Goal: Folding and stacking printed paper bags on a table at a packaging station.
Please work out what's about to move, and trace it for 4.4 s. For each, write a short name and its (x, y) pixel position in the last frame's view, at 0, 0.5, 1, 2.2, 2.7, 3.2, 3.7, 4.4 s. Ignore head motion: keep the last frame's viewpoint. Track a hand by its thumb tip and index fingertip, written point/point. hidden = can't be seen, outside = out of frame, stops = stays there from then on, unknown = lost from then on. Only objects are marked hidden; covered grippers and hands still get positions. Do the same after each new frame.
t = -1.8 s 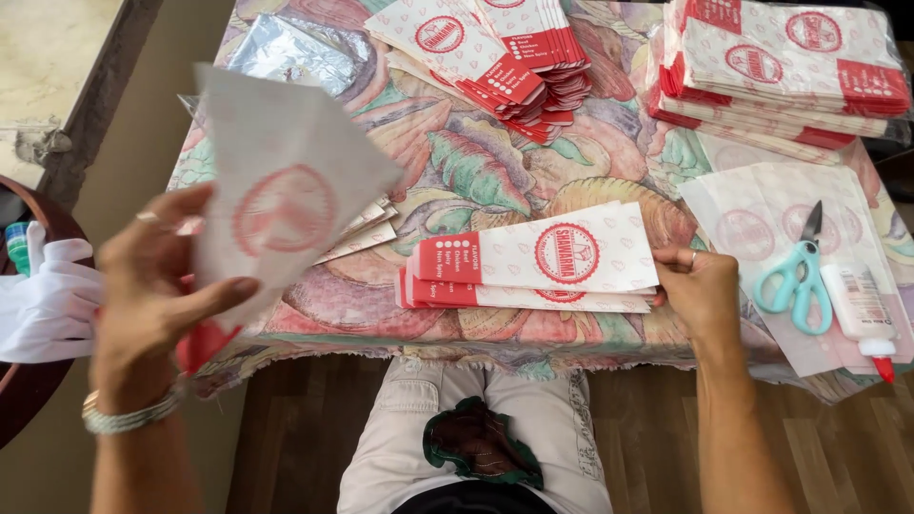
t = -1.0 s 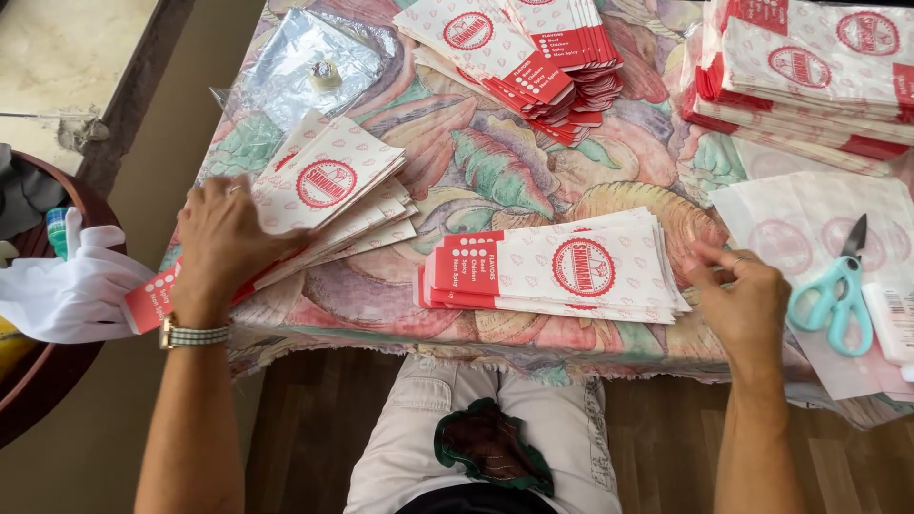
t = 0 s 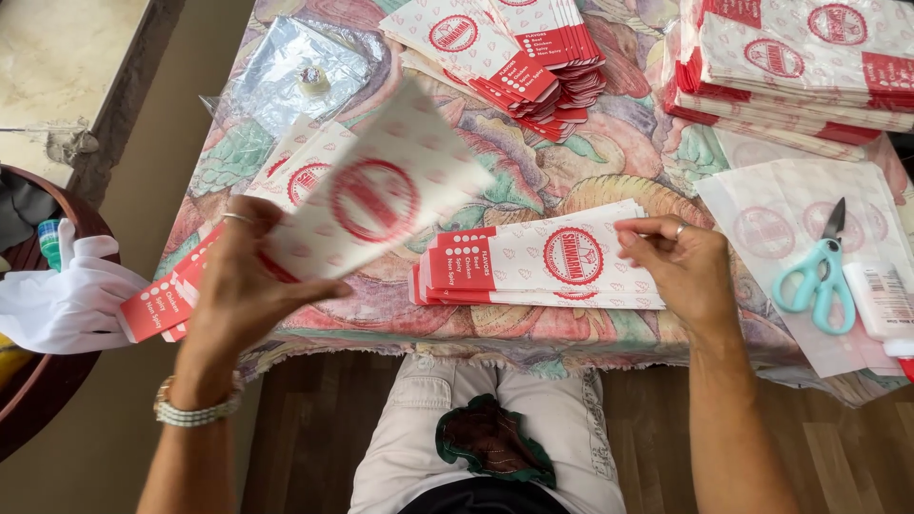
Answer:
red and white printed paper bag: (364, 200) (496, 280) (301, 280) (285, 309) (454, 307) (326, 316) (429, 311) (558, 261)
red and white printed paper bag: hidden hidden hidden (581, 260) (545, 241) hidden hidden hidden
left hand: (349, 296)/(283, 225) (440, 334)/(435, 262) (268, 346)/(238, 289) (248, 375)/(223, 314) (402, 372)/(399, 293) (286, 387)/(269, 314) (372, 377)/(367, 304) (307, 250)/(252, 198)
right hand: (621, 235)/(621, 226) (580, 254)/(593, 234) (663, 235)/(673, 227) (670, 246)/(681, 231) (565, 295)/(577, 259) (679, 245)/(691, 227) (599, 277)/(596, 253) (677, 253)/(677, 238)

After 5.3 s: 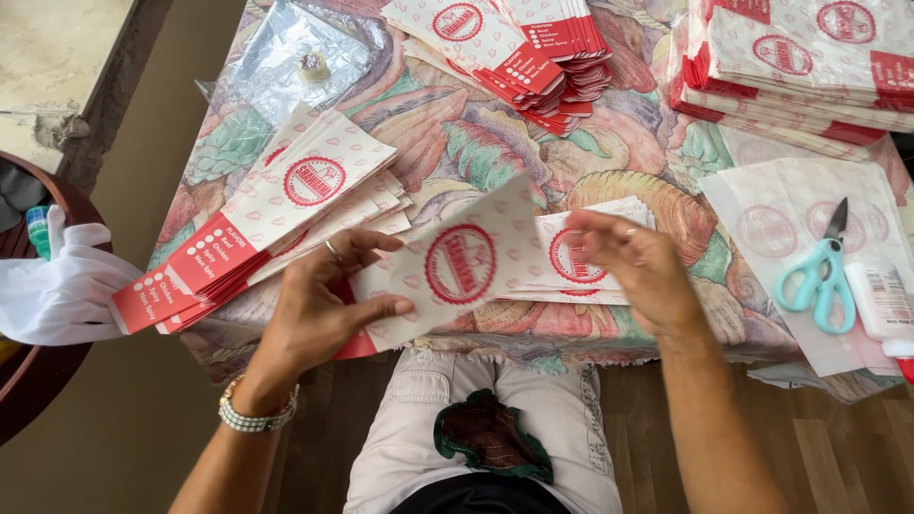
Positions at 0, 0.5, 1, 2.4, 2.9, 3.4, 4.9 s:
red and white printed paper bag: (443, 271) (487, 281) (488, 288) (450, 319) (328, 298) (481, 291) (554, 258)
red and white printed paper bag: hidden hidden hidden (570, 291) (546, 248) hidden hidden
left hand: (415, 311)/(398, 247) (438, 342)/(432, 264) (442, 343)/(440, 268) (401, 372)/(399, 289) (300, 368)/(277, 277) (419, 315)/(421, 261) (313, 242)/(262, 184)
right hand: (584, 242)/(575, 220) (590, 248)/(582, 236) (584, 268)/(591, 242) (622, 255)/(630, 246) (643, 226)/(640, 215) (580, 255)/(590, 253) (606, 317)/(600, 268)

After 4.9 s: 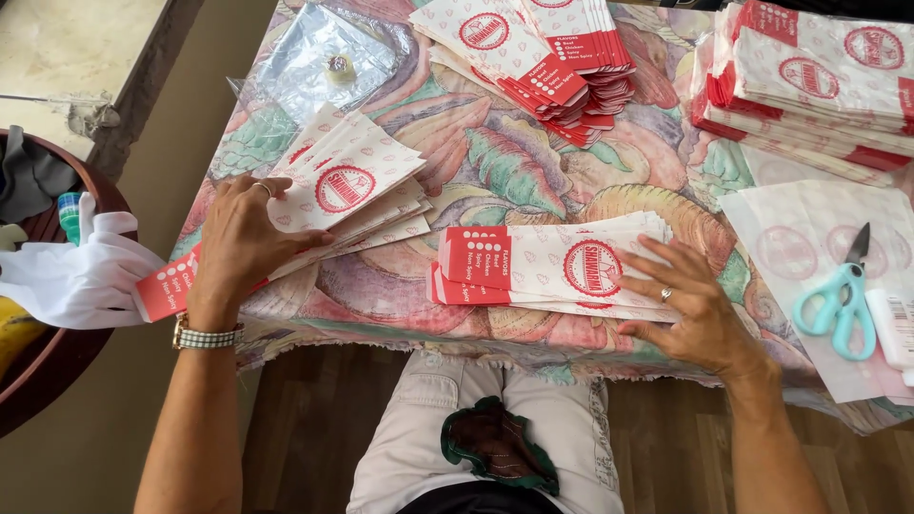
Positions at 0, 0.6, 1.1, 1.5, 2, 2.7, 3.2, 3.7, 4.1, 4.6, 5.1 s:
red and white printed paper bag: (321, 200) (446, 264) (499, 300) (500, 304) (383, 287) (502, 324) (311, 297) (491, 326) (411, 327) (404, 282) (545, 254)
red and white printed paper bag: hidden hidden hidden hidden (588, 248) (558, 249) hidden hidden hidden hidden hidden
red and white printed paper bag: hidden hidden hidden hidden hidden hidden (589, 257) (562, 246) (562, 246) (562, 246) hidden
red and white printed paper bag: hidden hidden hidden hidden hidden hidden hidden hidden (570, 297) (658, 217) (723, 211)
left hand: (333, 241)/(285, 182) (402, 293)/(388, 236) (455, 351)/(455, 265) (459, 362)/(457, 274) (353, 345)/(333, 267) (465, 381)/(459, 292) (298, 357)/(267, 285) (454, 382)/(449, 298) (379, 376)/(370, 304) (353, 335)/(354, 270) (541, 309)/(527, 217)
right hand: (619, 329)/(615, 280) (604, 250)/(597, 216) (591, 278)/(594, 254) (584, 290)/(592, 263) (678, 253)/(692, 227) (596, 302)/(603, 277) (692, 262)/(702, 245) (586, 304)/(589, 288) (673, 270)/(682, 248) (783, 273)/(797, 230) (852, 279)/(847, 251)

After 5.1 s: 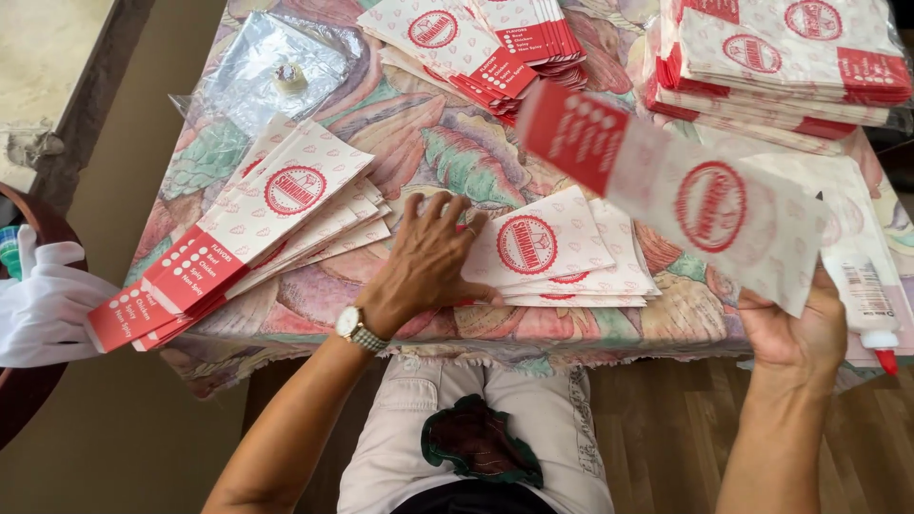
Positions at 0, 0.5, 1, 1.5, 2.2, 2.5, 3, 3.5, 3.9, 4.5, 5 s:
red and white printed paper bag: (507, 250) (447, 266) (230, 245) (495, 282) (525, 266) (525, 266) hidden hidden hidden hidden hidden
red and white printed paper bag: (678, 193) (532, 253) (555, 237) hidden hidden hidden hidden hidden hidden hidden hidden
red and white printed paper bag: (269, 214) (269, 214) (269, 214) (269, 214) (271, 212) (279, 204) (469, 277) (477, 287) (223, 290) (474, 310) (237, 289)
red and white printed paper bag: hidden hidden hidden hidden hidden hidden hidden hidden (529, 240) (502, 236) hidden
left hand: (504, 306)/(483, 214) (469, 327)/(462, 216) (245, 331)/(165, 236) (460, 366)/(444, 251) (281, 253)/(220, 211) (281, 257)/(220, 208) (417, 322)/(416, 256) (420, 347)/(408, 266) (199, 365)/(148, 300) (419, 372)/(409, 293) (197, 370)/(151, 306)
right hand: (803, 251)/(797, 223) (642, 252)/(651, 212) (664, 240)/(669, 225) (630, 245)/(608, 221) (636, 249)/(645, 237) (627, 246)/(634, 236) (576, 261)/(587, 231) (592, 263)/(600, 239) (643, 239)/(647, 231) (571, 287)/(575, 256) (636, 245)/(639, 222)

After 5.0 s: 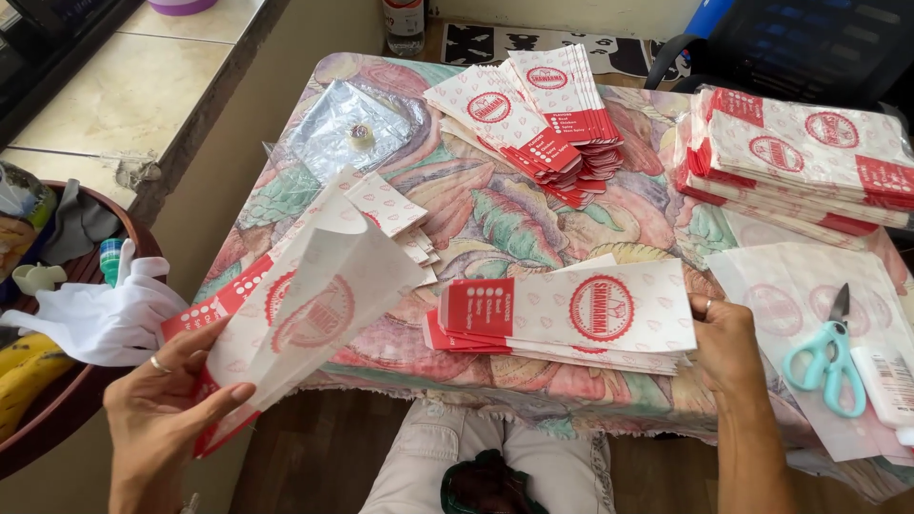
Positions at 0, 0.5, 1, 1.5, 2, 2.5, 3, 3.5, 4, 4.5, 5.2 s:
red and white printed paper bag: (300, 317) (523, 371) (552, 310) (552, 310) (552, 310) (552, 310) hidden hidden hidden hidden hidden
red and white printed paper bag: (571, 307) (551, 304) hidden hidden hidden hidden hidden hidden hidden hidden hidden
red and white printed paper bag: (378, 207) (378, 207) (332, 242) (344, 250) (339, 252) (332, 228) (501, 324) (518, 321) (480, 351) (359, 308) (453, 345)
red and white printed paper bag: hidden hidden hidden hidden hidden hidden hidden hidden (617, 342) (560, 312) hidden
left hand: (257, 388)/(227, 323) (463, 405)/(464, 333) (334, 309)/(291, 262) (338, 314)/(292, 256) (327, 321)/(279, 270) (317, 303)/(278, 252) (451, 376)/(426, 302) (463, 379)/(467, 290) (416, 398)/(416, 320) (300, 382)/(304, 314) (395, 396)/(398, 329)
right hand: (666, 316)/(670, 295) (628, 340)/(632, 325) (692, 313)/(690, 305) (675, 319)/(673, 310) (662, 321)/(659, 313) (642, 312)/(639, 302) (597, 306)/(597, 281) (621, 318)/(617, 290) (640, 313)/(644, 300) (673, 297)/(669, 289) (670, 310)/(677, 287)

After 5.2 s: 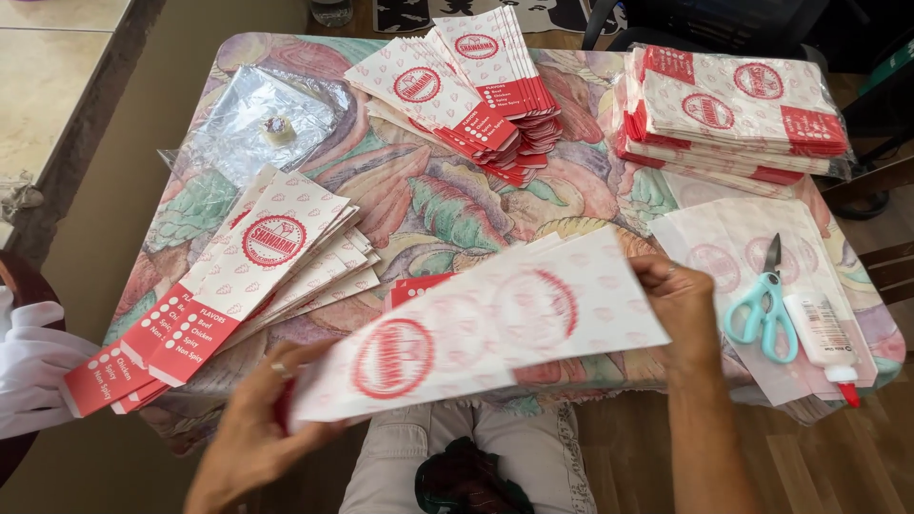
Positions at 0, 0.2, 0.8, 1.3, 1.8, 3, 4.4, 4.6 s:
red and white printed paper bag: (393, 360) (233, 360) (399, 352) (386, 355) (346, 363) (529, 306) (542, 324) (542, 324)
red and white printed paper bag: (550, 307) (534, 283) hidden hidden hidden hidden hidden hidden
red and white printed paper bag: hidden (358, 282) (537, 309) (524, 318) (530, 303) hidden hidden hidden
red and white printed paper bag: (250, 264) (250, 264) (250, 264) (250, 264) (250, 264) (250, 264) (419, 331) (443, 343)
left hand: (337, 421)/(333, 348) (207, 432)/(183, 368) (351, 415)/(357, 345) (342, 415)/(349, 349) (288, 428)/(299, 358) (339, 355)/(306, 281) (401, 391)/(389, 310) (414, 400)/(413, 322)
right hand: (613, 288)/(618, 264) (629, 278)/(633, 261) (569, 295)/(564, 272) (576, 298)/(563, 286) (606, 276)/(610, 258) (634, 283)/(633, 264) (574, 265)/(542, 250) (541, 305)/(547, 269)

